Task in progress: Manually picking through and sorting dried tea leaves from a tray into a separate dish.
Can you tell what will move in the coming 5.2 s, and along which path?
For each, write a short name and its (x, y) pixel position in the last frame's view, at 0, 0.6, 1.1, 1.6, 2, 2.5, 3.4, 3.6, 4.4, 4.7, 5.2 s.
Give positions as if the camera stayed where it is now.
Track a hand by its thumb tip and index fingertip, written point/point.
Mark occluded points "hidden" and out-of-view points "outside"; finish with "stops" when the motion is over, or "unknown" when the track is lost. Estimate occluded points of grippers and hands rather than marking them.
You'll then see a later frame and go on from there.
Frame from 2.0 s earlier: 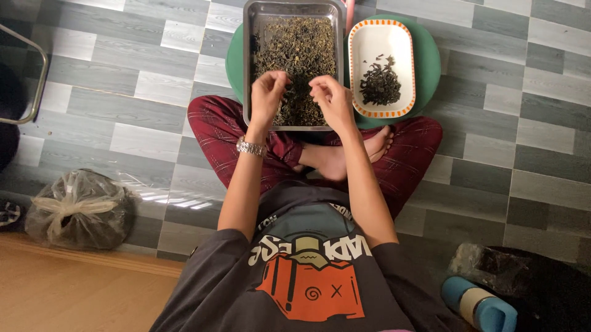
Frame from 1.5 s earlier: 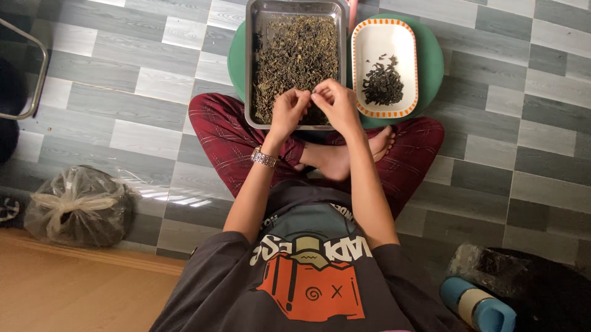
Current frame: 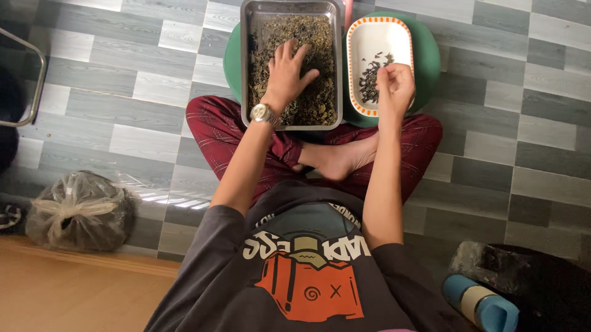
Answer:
left hand: (315, 72)/(306, 49) (317, 88)/(314, 65) (306, 86)/(309, 69) (300, 86)/(304, 72) (288, 97)/(293, 76) (270, 95)/(268, 86) (279, 114)/(270, 108) (277, 112)/(267, 105) (273, 110)/(269, 105) (273, 110)/(269, 105) (270, 108)/(264, 102)
right hand: (380, 69)/(385, 70) (377, 72)/(381, 72) (376, 72)/(381, 72) (371, 70)/(374, 71) (336, 83)/(338, 78) (299, 90)/(298, 81) (299, 103)/(303, 94) (297, 106)/(302, 96) (286, 113)/(296, 105) (282, 119)/(293, 109) (286, 112)/(290, 111)

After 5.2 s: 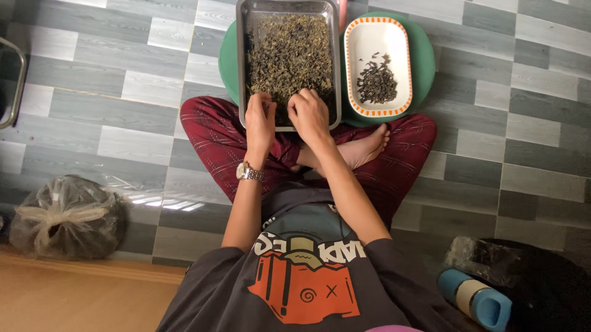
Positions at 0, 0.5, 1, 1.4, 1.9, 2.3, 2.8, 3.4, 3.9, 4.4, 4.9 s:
left hand: (273, 103)/(267, 97) (268, 99)/(269, 95) (277, 101)/(278, 98) (279, 104)/(277, 102) (281, 107)/(275, 102) (287, 108)/(280, 97) (289, 107)/(286, 96) (292, 98)/(287, 89) (293, 99)/(289, 86) (292, 98)/(290, 89) (297, 99)/(293, 89)
right hand: (289, 107)/(293, 106) (298, 99)/(301, 99) (284, 101)/(288, 99) (308, 91)/(310, 89) (366, 71)/(368, 70) (300, 103)/(299, 95) (299, 105)/(296, 95) (299, 97)/(294, 87) (302, 93)/(296, 85) (300, 95)/(299, 88) (302, 92)/(299, 89)

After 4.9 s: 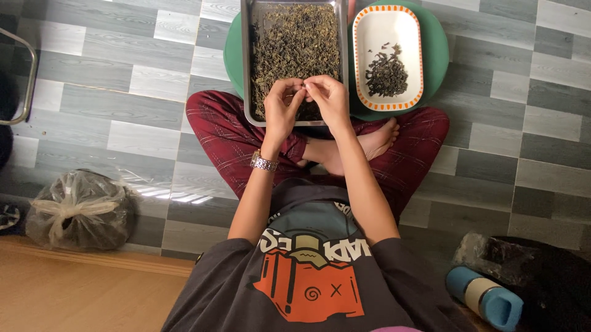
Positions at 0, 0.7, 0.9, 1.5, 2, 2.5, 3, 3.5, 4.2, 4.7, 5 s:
left hand: (303, 90)/(299, 81) (293, 85)/(297, 76) (290, 84)/(295, 75) (285, 81)/(292, 70) (283, 79)/(291, 67) (292, 88)/(292, 75) (288, 89)/(293, 81) (304, 91)/(304, 80) (301, 91)/(297, 86) (280, 99)/(272, 99) (283, 104)/(276, 98)
right hand: (308, 84)/(305, 81) (314, 82)/(314, 78) (312, 85)/(315, 76) (298, 98)/(305, 88) (296, 97)/(301, 91) (301, 93)/(304, 90) (314, 82)/(312, 75) (309, 88)/(311, 79) (308, 88)/(309, 82) (302, 96)/(310, 91) (296, 97)/(305, 85)

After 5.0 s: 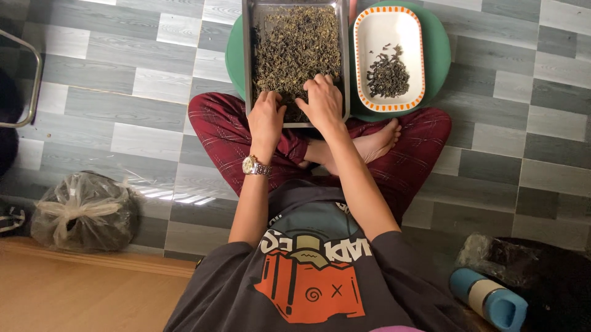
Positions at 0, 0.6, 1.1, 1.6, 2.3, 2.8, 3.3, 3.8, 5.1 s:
dried tea leaf piece: hidden hidden hidden (303, 88) (308, 88) (354, 77) hidden hidden hidden
left hand: (285, 107)/(277, 101) (290, 106)/(284, 90) (282, 95)/(278, 93) (298, 95)/(293, 89) (311, 94)/(304, 82) (292, 99)/(284, 93) (288, 100)/(280, 96) (291, 102)/(284, 98) (201, 319)/(197, 302)
right hand: (298, 100)/(307, 88) (299, 98)/(301, 91) (308, 88)/(311, 82) (314, 82)/(306, 81) (313, 85)/(306, 88) (361, 70)/(357, 69) (392, 65)/(396, 64) (309, 80)/(315, 74) (387, 306)/(395, 307)

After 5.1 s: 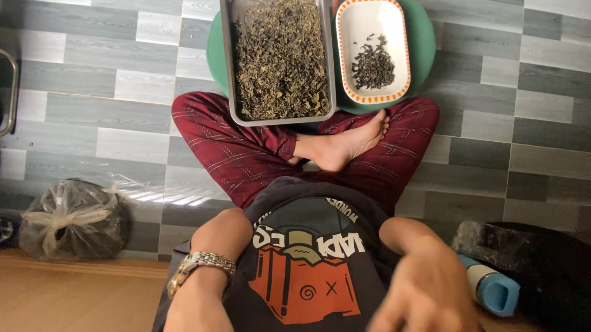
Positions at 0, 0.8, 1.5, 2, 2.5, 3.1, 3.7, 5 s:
left hand: outside/(188, 316) outside/(224, 320) (248, 325)/(269, 312) (281, 188)/(278, 183) (281, 115)/(281, 111) (307, 86)/(304, 80) (294, 99)/(291, 96) (292, 101)/(288, 99)
right hand: (381, 309)/(389, 309) (346, 190)/(345, 189) (314, 82)/(310, 77) (311, 80)/(312, 78) (313, 74)/(313, 69) (317, 81)/(316, 76) (391, 59)/(402, 53) (326, 81)/(328, 82)

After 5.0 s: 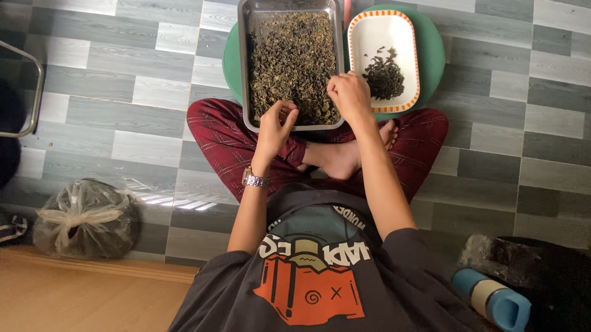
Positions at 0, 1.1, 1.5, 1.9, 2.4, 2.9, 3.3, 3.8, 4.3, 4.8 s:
left hand: (297, 110)/(293, 108) (294, 109)/(291, 108) (294, 110)/(291, 108) (294, 110)/(291, 108) (293, 102)/(291, 99) (305, 94)/(298, 83) (304, 91)/(297, 82) stops
right hand: (330, 91)/(332, 91) (335, 80)/(335, 68) (313, 90)/(305, 73) (310, 85)/(307, 77) (306, 85)/(306, 80) (308, 84)/(301, 79) (312, 83)/(304, 78) (311, 83)/(303, 78) (306, 86)/(300, 82) (305, 89)/(300, 85)

